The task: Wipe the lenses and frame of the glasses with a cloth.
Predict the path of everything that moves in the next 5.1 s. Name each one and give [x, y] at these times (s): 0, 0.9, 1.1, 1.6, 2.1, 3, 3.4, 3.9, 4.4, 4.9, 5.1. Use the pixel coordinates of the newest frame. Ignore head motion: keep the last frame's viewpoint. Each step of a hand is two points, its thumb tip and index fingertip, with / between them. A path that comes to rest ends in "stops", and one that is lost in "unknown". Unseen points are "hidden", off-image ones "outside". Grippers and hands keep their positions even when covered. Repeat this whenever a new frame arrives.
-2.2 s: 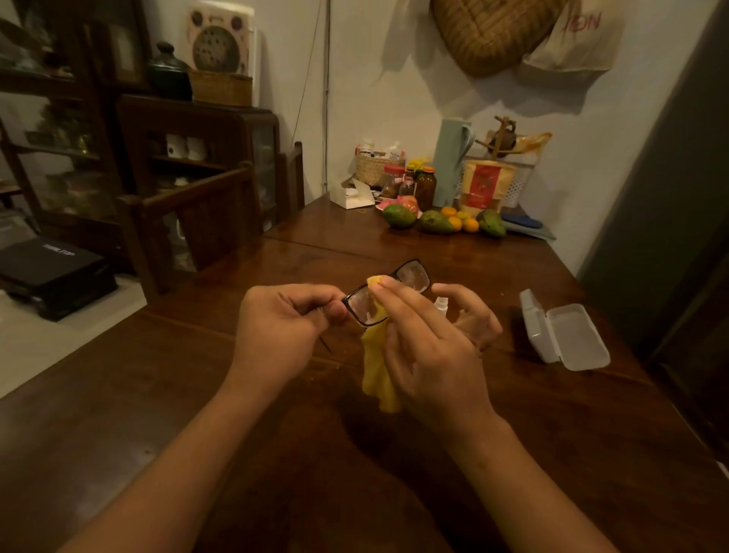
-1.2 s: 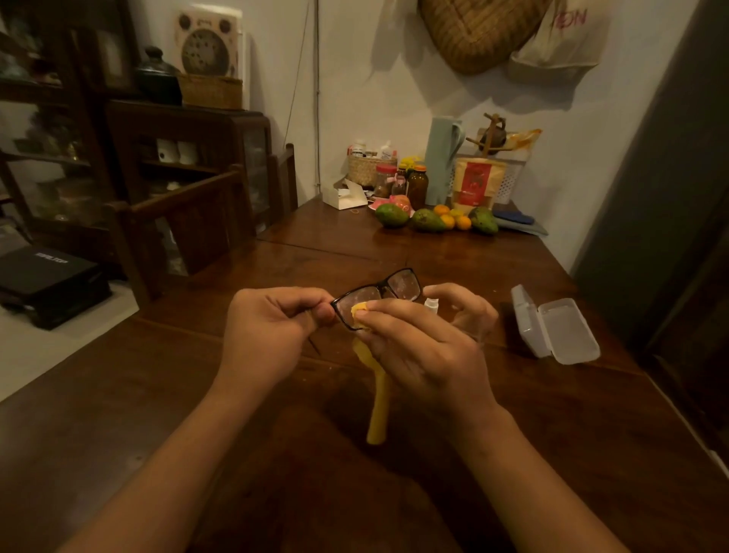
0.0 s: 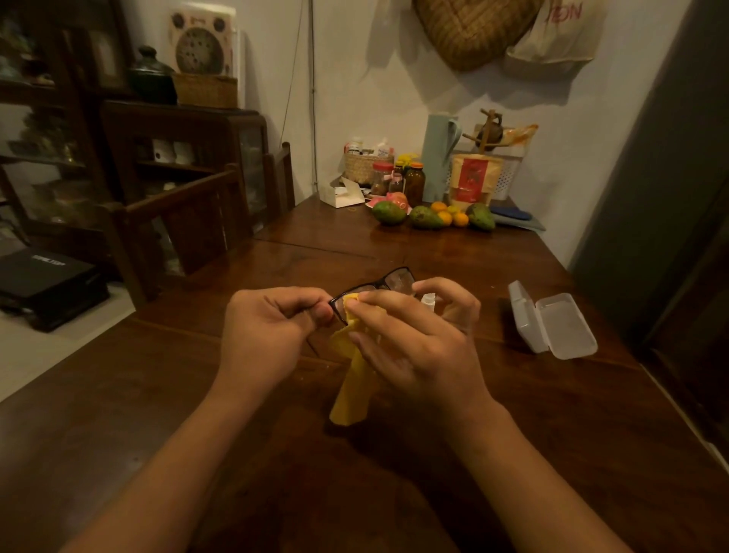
yellow cleaning cloth: [355, 371] [374, 361] [377, 372] [375, 367] [385, 370] [375, 359] [371, 382] [384, 370] [380, 351] [371, 354] [377, 358]
left hand: [326, 305]/[343, 303] [327, 309]/[343, 302] [325, 304]/[340, 296] [324, 298]/[338, 297] [331, 303]/[344, 300] [330, 303]/[351, 297] [326, 302]/[344, 301] [328, 302]/[347, 295] [333, 303]/[356, 296] stops
right hand: [359, 326]/[357, 297] [369, 330]/[358, 307] [383, 320]/[375, 300] [379, 321]/[374, 300] [373, 324]/[367, 303] [367, 323]/[357, 290] [381, 322]/[374, 296] [378, 324]/[371, 297] [366, 328]/[355, 295] [376, 330]/[363, 296] [379, 323]/[369, 295]

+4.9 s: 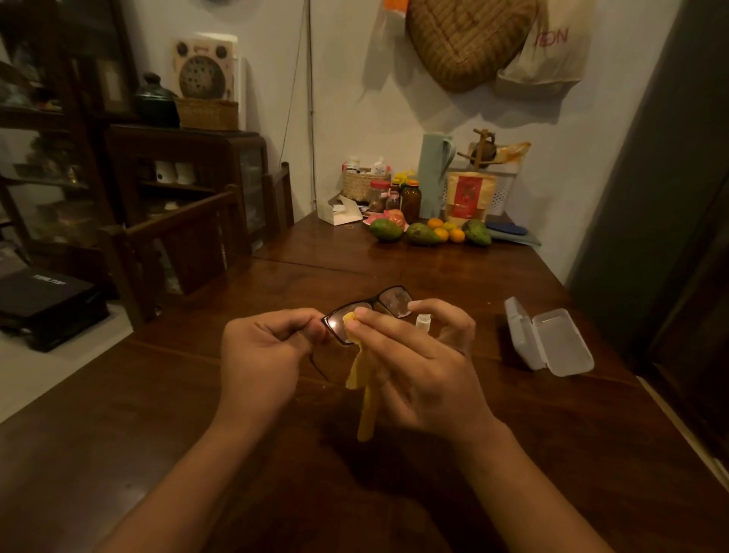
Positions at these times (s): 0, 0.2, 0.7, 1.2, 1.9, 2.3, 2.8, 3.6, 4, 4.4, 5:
yellow cleaning cloth: [364, 375] [370, 380] [356, 388] [366, 382] [368, 391] [378, 380] [367, 397] [376, 383] [374, 401] [378, 379] [421, 348]
right hand: [370, 351]/[356, 318] [372, 344]/[362, 317] [378, 337]/[372, 314] [380, 343]/[359, 318] [369, 350]/[357, 331] [371, 347]/[357, 315] [380, 343]/[372, 317] [367, 348]/[359, 317] [373, 351]/[370, 325] [368, 351]/[356, 331] [426, 312]/[422, 293]

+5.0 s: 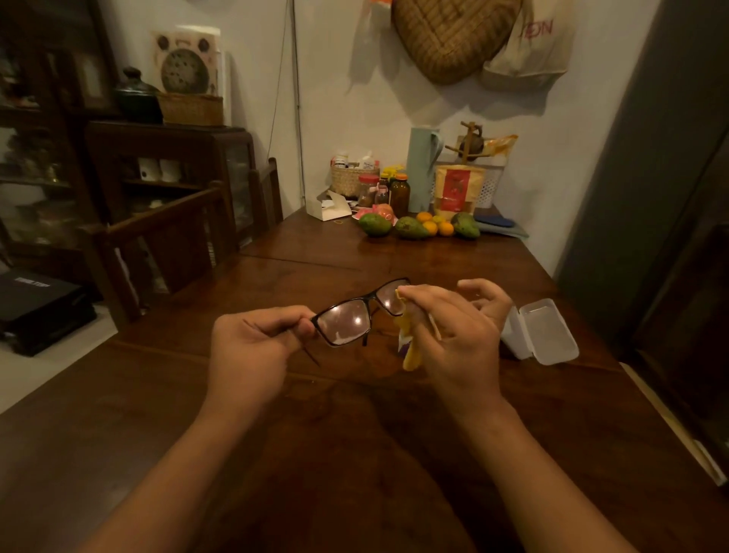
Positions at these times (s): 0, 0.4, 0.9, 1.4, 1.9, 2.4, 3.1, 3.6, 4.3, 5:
black-framed glasses: [367, 309] [363, 308] [369, 302] [370, 309] [372, 319] [371, 318] [368, 324] [368, 328] [358, 358] [366, 375]
yellow cleaning cloth: [408, 340] [389, 363] [404, 340] [395, 351] [396, 358] [405, 360] [404, 368] [399, 363] [413, 371] [398, 367]
left hand: [311, 323]/[326, 317] [306, 321]/[315, 312] [316, 325]/[335, 315] [313, 327]/[327, 318] [314, 326]/[324, 310] [315, 325]/[325, 313] [312, 325]/[320, 318] [315, 331]/[325, 322] [362, 389]/[361, 385] [297, 349]/[330, 345]
right hand: [412, 304]/[408, 285] [405, 320]/[398, 294] [415, 296]/[419, 274] [400, 327]/[407, 287] [401, 323]/[397, 303] [398, 315]/[400, 300] [394, 328]/[391, 315] [391, 338]/[388, 309] [413, 327]/[397, 310] [397, 320]/[378, 303]

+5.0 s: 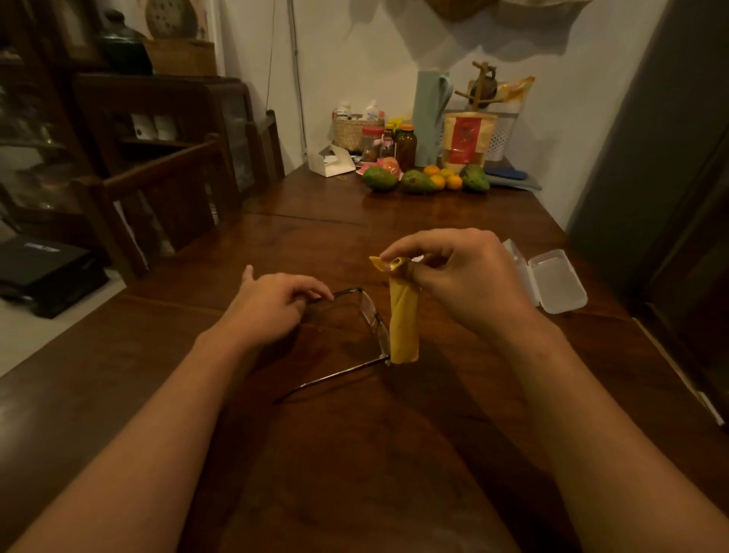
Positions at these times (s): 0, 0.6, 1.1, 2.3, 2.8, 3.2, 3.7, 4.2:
black-framed glasses: [371, 324] [344, 320] [357, 313] [371, 287] [367, 272] [362, 262] [363, 259] [359, 271]
yellow cleaning cloth: [402, 311] [377, 319] [385, 334] [382, 321] [365, 338] [360, 327] [359, 324] [355, 334]
left hand: [302, 300]/[335, 296] [315, 325]/[332, 320] [320, 286]/[333, 268] [318, 285]/[331, 265] [316, 277]/[327, 257] [311, 272]/[324, 254] [304, 274]/[308, 244] [306, 273]/[307, 241]
right hand: [401, 266]/[381, 247] [374, 265]/[356, 244] [379, 293]/[360, 280] [375, 277]/[382, 265] [354, 309]/[345, 284] [361, 297]/[338, 269] [367, 290]/[351, 270] [359, 300]/[345, 285]

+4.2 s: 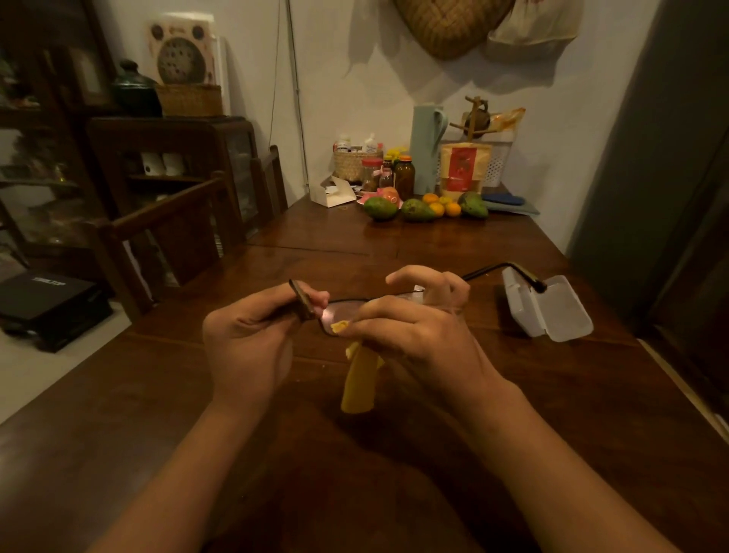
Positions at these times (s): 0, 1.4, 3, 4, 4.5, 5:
black-framed glasses: [363, 308] [371, 290] [363, 309] [369, 302] [368, 299] [366, 308]
yellow cleaning cloth: [360, 372] [362, 356] [380, 372] [369, 369] [369, 366] [372, 371]
right hand: [363, 336]/[350, 321] [369, 328]/[354, 297] [363, 332]/[338, 330] [367, 337]/[343, 308] [355, 341]/[350, 298] [372, 342]/[347, 317]

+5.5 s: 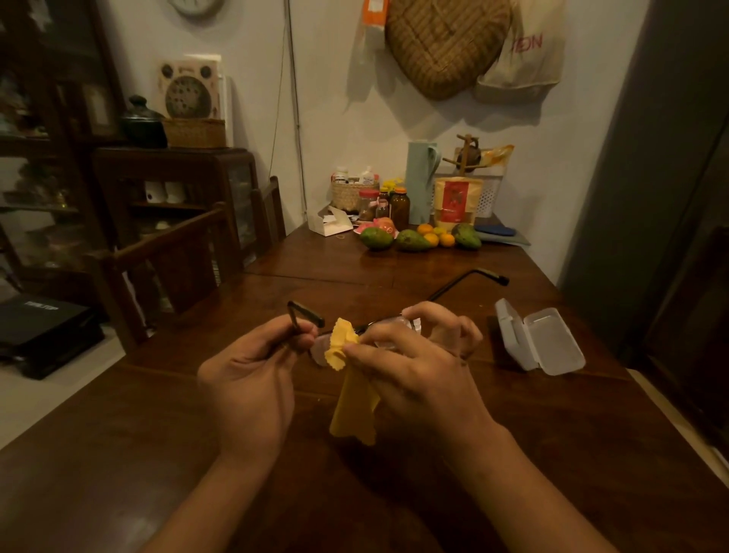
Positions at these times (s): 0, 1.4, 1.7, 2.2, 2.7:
black-framed glasses: [366, 332] [369, 350] [371, 338] [379, 329] [366, 335]
yellow cleaning cloth: [354, 391] [359, 394] [369, 395] [369, 395] [377, 400]
left hand: [301, 344]/[298, 307] [311, 349]/[314, 319] [315, 345]/[321, 317] [318, 351]/[319, 318] [316, 344]/[321, 323]
right hand: [363, 364]/[349, 342] [356, 383]/[340, 366] [362, 387]/[332, 340] [359, 371]/[356, 352] [375, 366]/[367, 352]

